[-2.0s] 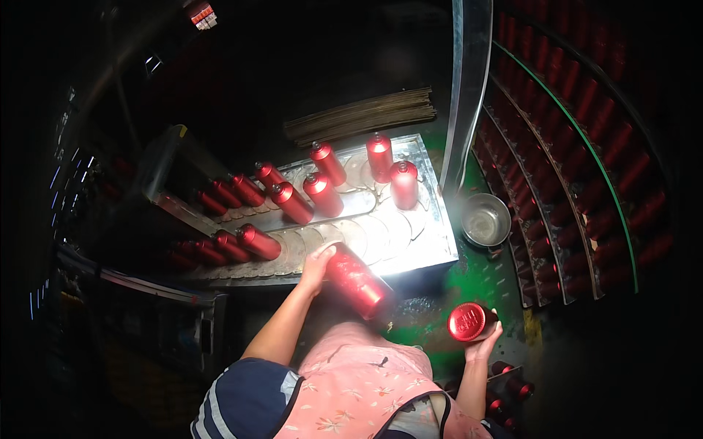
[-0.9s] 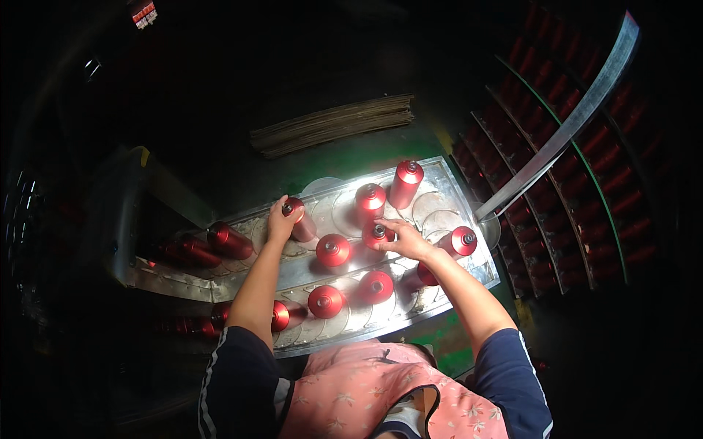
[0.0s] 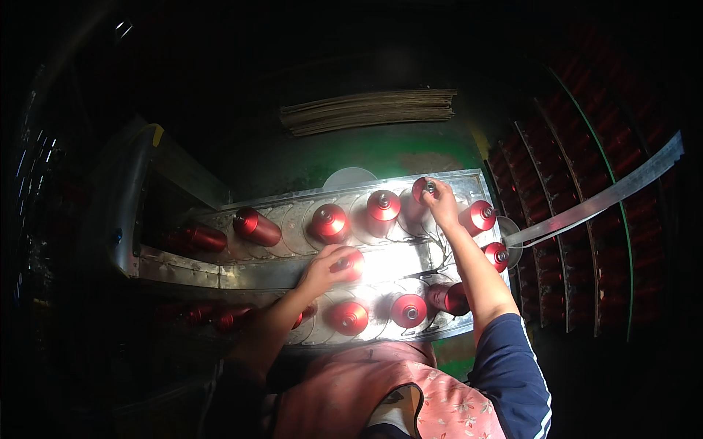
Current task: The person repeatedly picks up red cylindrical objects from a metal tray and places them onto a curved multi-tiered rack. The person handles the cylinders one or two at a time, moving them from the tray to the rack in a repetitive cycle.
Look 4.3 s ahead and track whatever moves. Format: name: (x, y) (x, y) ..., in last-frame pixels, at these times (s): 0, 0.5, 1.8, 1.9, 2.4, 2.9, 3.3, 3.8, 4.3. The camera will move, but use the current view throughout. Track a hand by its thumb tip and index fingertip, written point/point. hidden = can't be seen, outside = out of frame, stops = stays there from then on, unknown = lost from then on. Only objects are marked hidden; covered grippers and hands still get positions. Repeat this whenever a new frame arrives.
red metallic bottle: (422, 201) (349, 220) hidden hidden hidden hidden hidden hidden hidden
red metallic bottle: (347, 264) (330, 312) hidden hidden hidden hidden hidden hidden hidden
red metallic bottle: hidden hidden hidden hidden outside outside outside (490, 422) (570, 284)
red metallic bottle: hidden hidden hidden hidden outside outside outside outside (564, 356)
left hand: (349, 273)/(351, 250) (243, 227)/(241, 215) (472, 389)/(475, 389) (476, 402)/(477, 403) outside outside (437, 430)/(442, 435) (495, 407)/(506, 401) (573, 260)/(574, 261)
right hand: (425, 193)/(429, 179) (433, 226)/(431, 206) (460, 393)/(472, 388) (455, 414)/(466, 412) outside outside outside outside (569, 377)/(571, 364)

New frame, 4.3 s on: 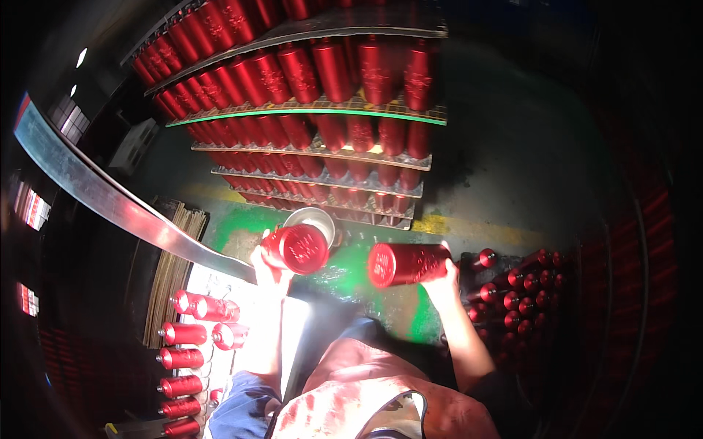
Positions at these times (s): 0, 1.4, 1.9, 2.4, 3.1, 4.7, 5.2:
red metallic bottle: (294, 249) (240, 209) (396, 315) (466, 360) (460, 363) hidden hidden
red metallic bottle: (409, 264) (326, 223) (442, 365) (464, 388) (458, 387) hidden hidden
red metallic bottle: hidden hidden hidden (497, 357) (494, 355) (270, 199) (239, 198)
red metallic bottle: hidden hidden hidden (488, 396) (487, 393) (332, 188) (280, 171)
left hand: (263, 242)/(275, 231) (246, 208)/(259, 203) (393, 290)/(393, 282) (460, 371)/(472, 369) (483, 366)/(494, 365) (270, 207)/(281, 199) (239, 200)/(258, 187)
right hand: (448, 261)/(439, 245) (346, 206)/(329, 204) (457, 367)/(463, 357) (453, 385)/(464, 379) (474, 388)/(488, 386) (350, 190)/(346, 193) (302, 169)/(283, 177)

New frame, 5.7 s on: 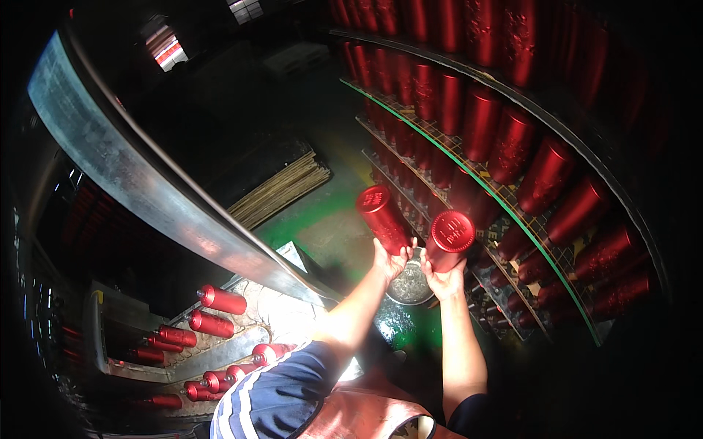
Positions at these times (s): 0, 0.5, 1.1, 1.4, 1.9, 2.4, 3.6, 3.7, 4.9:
red metallic bottle: (365, 428) (365, 428) (365, 428) (365, 428) (365, 428) (365, 428) (365, 428) (365, 428) outside
red metallic bottle: (384, 219) (412, 323) (196, 319) (222, 301) (195, 324) (195, 324) hidden hidden hidden
red metallic bottle: (449, 240) (493, 366) (435, 402) (241, 347) (204, 305) (196, 319) hidden hidden hidden
red metallic bottle: hidden hidden hidden hidden hidden hidden (466, 432) (465, 432) outside
left hand: (377, 229)/(409, 232) (371, 318)/(392, 317) (167, 330)/(157, 314) (205, 309)/(203, 298) (165, 345)/(160, 338) (142, 335)/(138, 329) outside outside outside
right hand: (464, 250)/(430, 242) (487, 364)/(473, 357) (436, 396)/(422, 382) (239, 358)/(253, 326) (208, 311)/(199, 299) (236, 376)/(230, 365) outside outside outside

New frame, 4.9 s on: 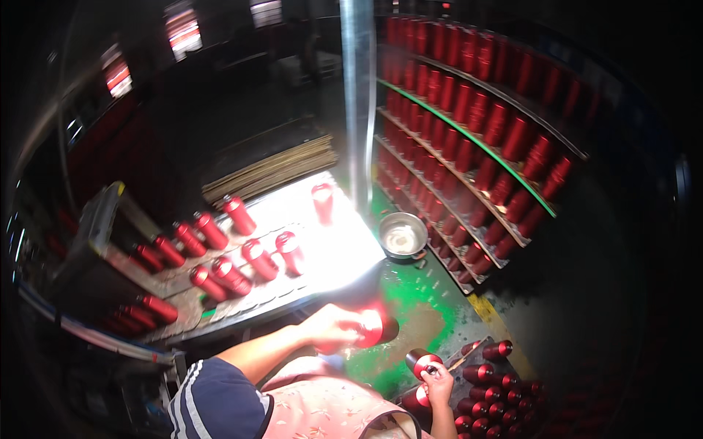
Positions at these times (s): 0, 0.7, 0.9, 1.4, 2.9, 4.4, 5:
red metallic bottle: (335, 338) (175, 189) (196, 204) (197, 240) hidden hidden hidden
red metallic bottle: (417, 399) (294, 174) (263, 174) (247, 224) (245, 252) hidden hidden
red metallic bottle: (370, 327) (198, 161) (217, 179) (217, 218) hidden hidden hidden
red metallic bottle: (424, 364) (285, 141) (247, 152) (230, 207) hidden hidden hidden
left hand: (355, 338)/(364, 325) (193, 166)/(195, 158) (213, 179)/(216, 174) (214, 218)/(217, 214) (207, 270)/(218, 256) (309, 434)/outside outside
right hand: (421, 373)/(427, 366) (300, 142)/(302, 132) (253, 146)/(253, 141) (230, 206)/(230, 202) (233, 260)/(257, 238) outside outside

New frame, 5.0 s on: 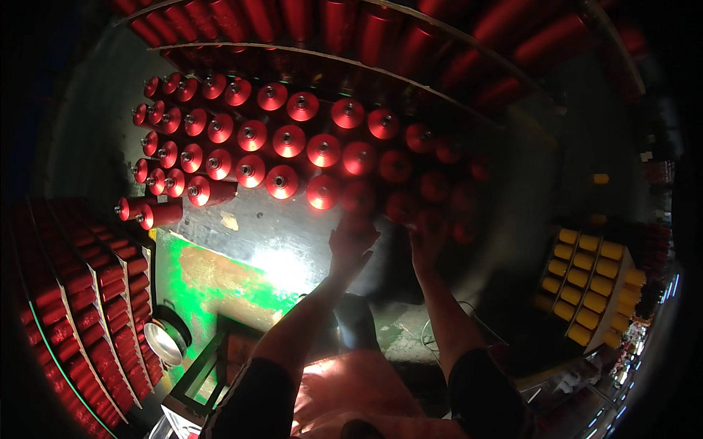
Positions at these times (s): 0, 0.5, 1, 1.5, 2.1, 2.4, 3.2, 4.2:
red metallic bottle: (357, 228) (327, 277) (173, 396) (118, 410) (125, 419) (129, 418) (120, 413) outside
red metallic bottle: (431, 225) (424, 236) (207, 289) (93, 357) (99, 389) (99, 389) (87, 380) (160, 421)
left hand: (368, 254)/(377, 234) (327, 283)/(321, 271) (174, 410)/(155, 401) (126, 428)/(119, 416) (130, 418)/(116, 402) (133, 417)/(120, 403) (124, 414)/(111, 397) outside
right hand: (414, 232)/(426, 218) (422, 248)/(433, 231) (222, 281)/(205, 254) (88, 345)/(93, 348) (95, 373)/(105, 394) (97, 376)/(108, 396) (85, 371)/(96, 390) (137, 417)/(142, 416)

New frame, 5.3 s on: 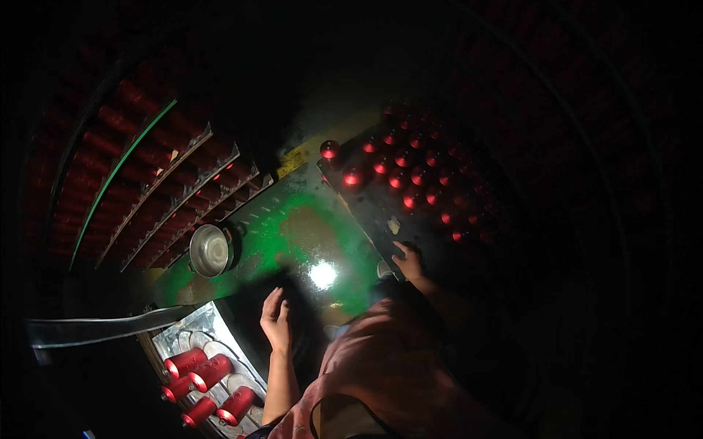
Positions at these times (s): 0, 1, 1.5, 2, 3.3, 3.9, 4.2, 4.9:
red metallic bottle: hidden (406, 203) (303, 257) (139, 256) (116, 261) (169, 249) (187, 338) outside
red metallic bottle: hidden (459, 244) (387, 229) (186, 210) (125, 215) (224, 188) (253, 217) (171, 417)
left hand: (286, 304)/(281, 291) (408, 218)/(414, 208) (289, 264)/(276, 248) (127, 267)/(134, 252) (119, 265)/(124, 245) (161, 264)/(170, 249) (170, 363)/(174, 347) (220, 436)/outside
right hand: (390, 259)/(393, 243) (446, 247)/(455, 236) (398, 228)/(400, 211) (202, 186)/(199, 191) (132, 208)/(123, 227) (225, 191)/(218, 208) (252, 223)/(247, 240) (183, 418)/(172, 423)

